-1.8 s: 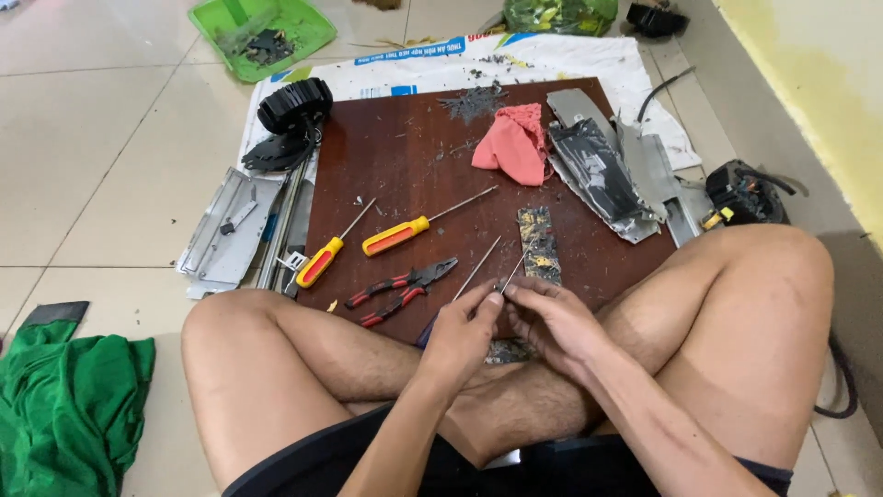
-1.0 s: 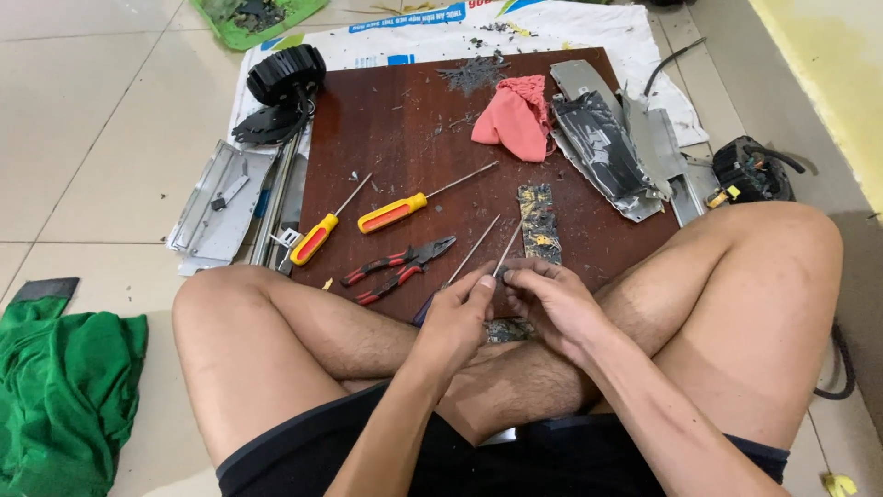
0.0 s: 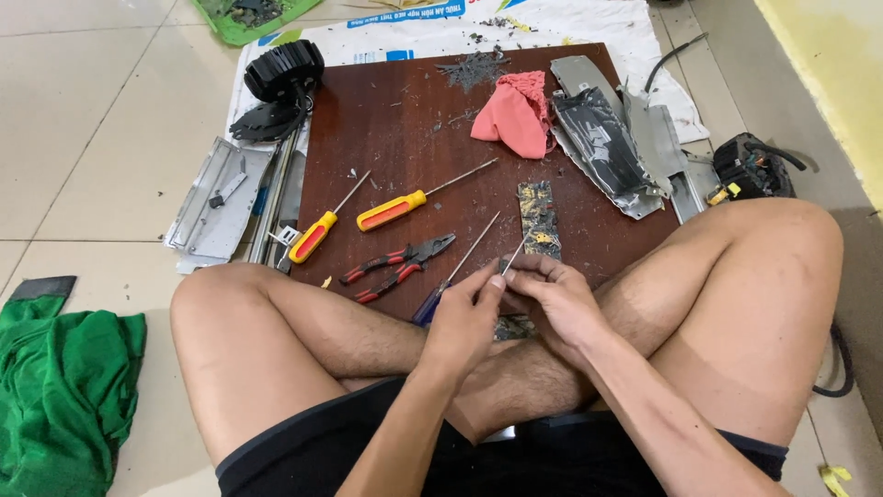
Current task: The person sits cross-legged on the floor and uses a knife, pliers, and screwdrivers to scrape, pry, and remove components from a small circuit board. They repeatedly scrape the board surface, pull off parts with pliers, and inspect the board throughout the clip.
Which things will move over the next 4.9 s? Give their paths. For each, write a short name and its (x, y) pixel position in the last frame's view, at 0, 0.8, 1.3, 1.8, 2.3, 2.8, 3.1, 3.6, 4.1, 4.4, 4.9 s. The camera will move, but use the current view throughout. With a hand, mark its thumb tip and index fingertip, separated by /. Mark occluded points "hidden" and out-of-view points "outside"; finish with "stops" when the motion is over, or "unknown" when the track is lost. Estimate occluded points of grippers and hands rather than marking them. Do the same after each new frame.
wooden-handled knife: (493, 287) (495, 288) (492, 284) (491, 288) (495, 283) (482, 274) (466, 267) (486, 287) (497, 284) (503, 279) (504, 274)
small black component: (505, 277) (510, 281) (504, 278) (504, 279) (505, 270) (506, 266) (514, 264) (506, 270) (511, 269) (518, 260) (519, 268)
left hand: (499, 282)/(502, 266) (502, 288)/(498, 264) (499, 279)/(497, 258) (490, 281)/(492, 266) (502, 280)/(501, 264) (486, 265)/(492, 252) (464, 262)/(471, 254) (491, 268)/(497, 258) (504, 279)/(502, 260) (508, 282)/(508, 255) (508, 276)/(517, 254)
right hand: (502, 273)/(506, 261) (504, 277)/(507, 270) (503, 273)/(506, 264) (505, 277)/(521, 274) (508, 265)/(523, 265) (508, 265)/(523, 264) (518, 266)/(538, 264) (514, 270)/(534, 264) (516, 272)/(531, 266) (528, 254)/(542, 252) (525, 258)/(521, 268)

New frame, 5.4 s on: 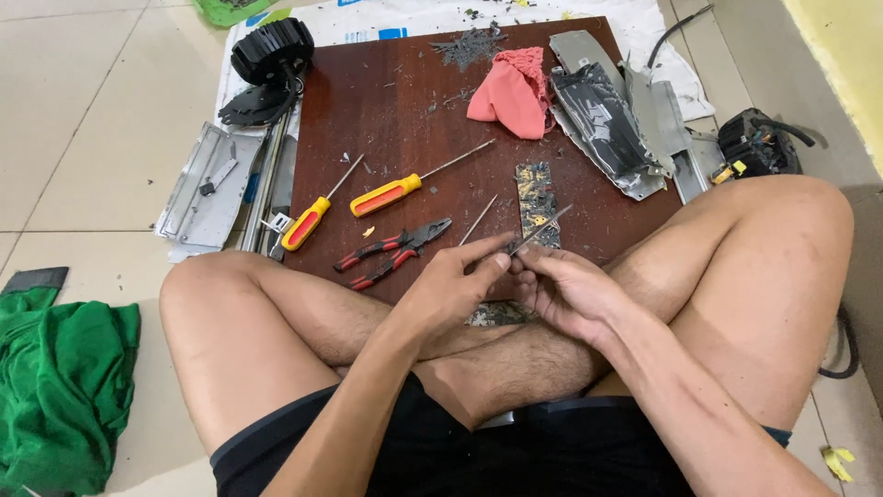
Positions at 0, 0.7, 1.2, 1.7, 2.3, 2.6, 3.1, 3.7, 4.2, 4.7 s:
wooden-handled knife: (499, 261) (485, 264) (490, 264) (496, 265) (484, 265) (488, 279) (492, 276) (488, 282) (501, 276) (502, 280)
left hand: (507, 262)/(517, 240) (504, 258)/(515, 247) (494, 253)/(508, 241) (498, 256)/(507, 240) (486, 248)/(504, 245) (490, 250)/(510, 248) (489, 253)/(507, 249) (488, 257)/(504, 260) (503, 243)/(518, 239) (501, 244)/(516, 238)

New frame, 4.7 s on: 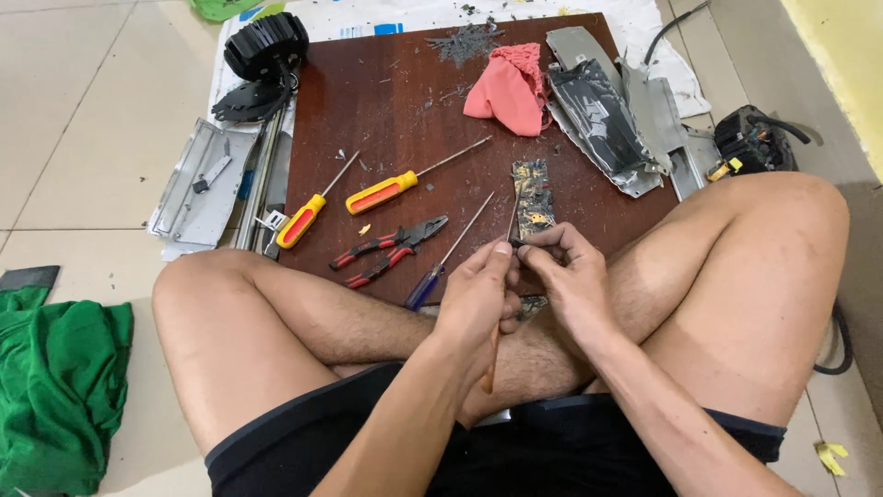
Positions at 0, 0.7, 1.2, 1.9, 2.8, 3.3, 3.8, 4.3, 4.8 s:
wooden-handled knife: (502, 280) (518, 259) (525, 262) (529, 260) (520, 257) (492, 249) (503, 259) stops
small black component: (517, 248) (537, 244) (542, 257) (543, 256) (536, 257) (528, 245) stops
left hand: (501, 244)/(516, 238) (522, 257)/(528, 239) (535, 267)/(540, 238) (529, 266)/(534, 240) (525, 262)/(535, 243) (497, 245)/(501, 232) (509, 256)/(512, 242) (514, 251)/(519, 240) (508, 257)/(517, 246)
right hand: (524, 252)/(525, 242) (545, 237)/(543, 231) (540, 242)/(542, 242) (543, 242)/(540, 241) (541, 247)/(543, 247) (538, 243)/(531, 231) (536, 241)/(528, 233) (532, 249)/(530, 241) (534, 249)/(532, 239)

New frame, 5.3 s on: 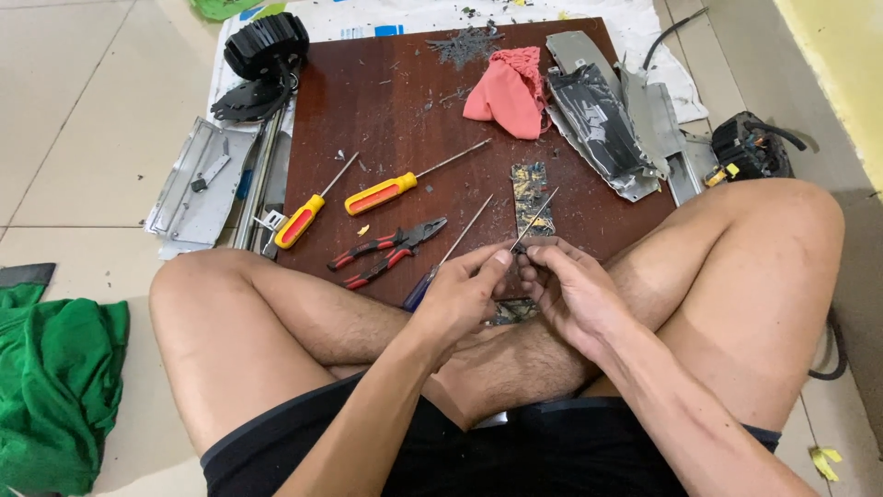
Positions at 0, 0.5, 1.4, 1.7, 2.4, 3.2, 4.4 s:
wooden-handled knife: (501, 260) (449, 276) (209, 208) (337, 244) (334, 211) stops
red and black pliers: (393, 247) (393, 247) (393, 247) (393, 247) (401, 244) (475, 235) (486, 231)
small circuit board: (533, 206) (533, 206) (539, 224) (547, 217) (549, 197) (545, 213) (549, 219)
small black component: (521, 254) (493, 274) hidden hidden (222, 188) stops
left hand: (505, 257)/(513, 249) (492, 272)/(487, 282) (209, 182)/(219, 177) (351, 236)/(345, 226) (382, 274)/(381, 253) (472, 265)/(470, 249) (481, 258)/(470, 254)
right hand: (531, 251)/(530, 242) (497, 278)/(499, 271) (547, 216)/(563, 214) (565, 204)/(572, 204) (569, 169)/(546, 174) (557, 169)/(525, 198) (527, 186)/(556, 206)

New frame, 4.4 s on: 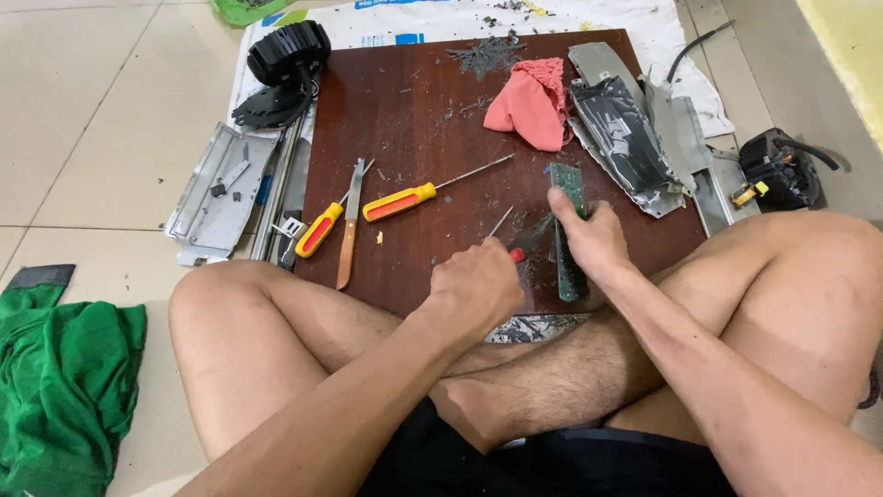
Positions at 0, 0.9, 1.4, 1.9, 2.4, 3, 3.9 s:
red and black pliers: (515, 255) (470, 273) (450, 272) (399, 250) (405, 239) stops
small circuit board: (568, 232) (538, 207) (543, 206) (573, 240) (573, 240) (563, 229) (514, 250)
purple-handled screwdriver: (494, 231) (494, 231) (494, 231) (494, 231) (494, 231) (494, 231) (462, 276)
left hand: (500, 273)/(487, 268) (484, 288)/(482, 283) (466, 277)/(467, 278) (477, 253)/(475, 251) (408, 242)/(416, 249) (459, 255)/(451, 248) (471, 304)/(477, 295)
right hand: (548, 198)/(575, 217) (526, 219)/(523, 196) (547, 214)/(543, 203) (501, 268)/(502, 261) (504, 266)/(505, 266) (563, 267)/(592, 231) (519, 271)/(530, 235)

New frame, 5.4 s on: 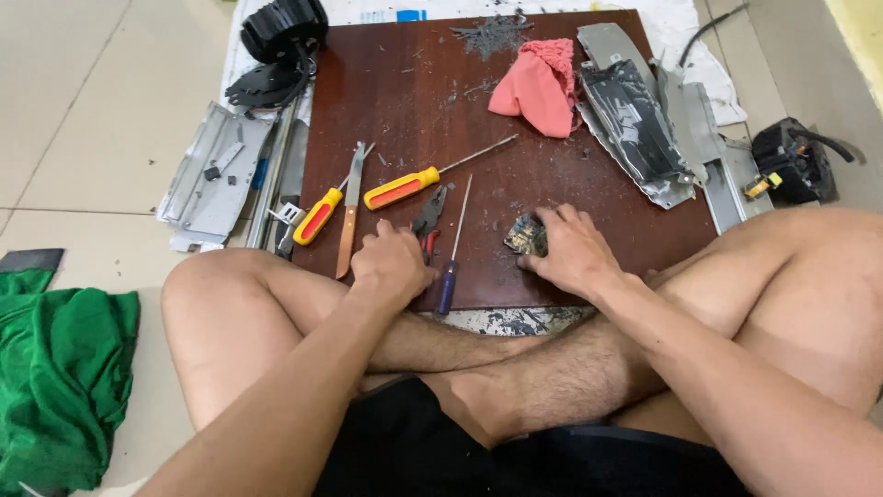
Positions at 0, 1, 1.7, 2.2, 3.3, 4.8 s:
red and black pliers: (421, 237) (498, 245) (499, 244) (495, 246) (557, 250) (470, 228)
small circuit board: (528, 237) (546, 226) (546, 226) (547, 225) (528, 195) (532, 274)
left hand: (425, 266)/(398, 245) (497, 272)/(487, 285) (503, 278)/(487, 286) (488, 273)/(478, 267) (555, 232)/(566, 223) (450, 232)/(446, 212)
right hand: (528, 259)/(539, 215) (580, 202)/(580, 203) (565, 222)/(550, 210) (546, 219)/(545, 205) (544, 194)/(524, 206) (496, 234)/(495, 234)

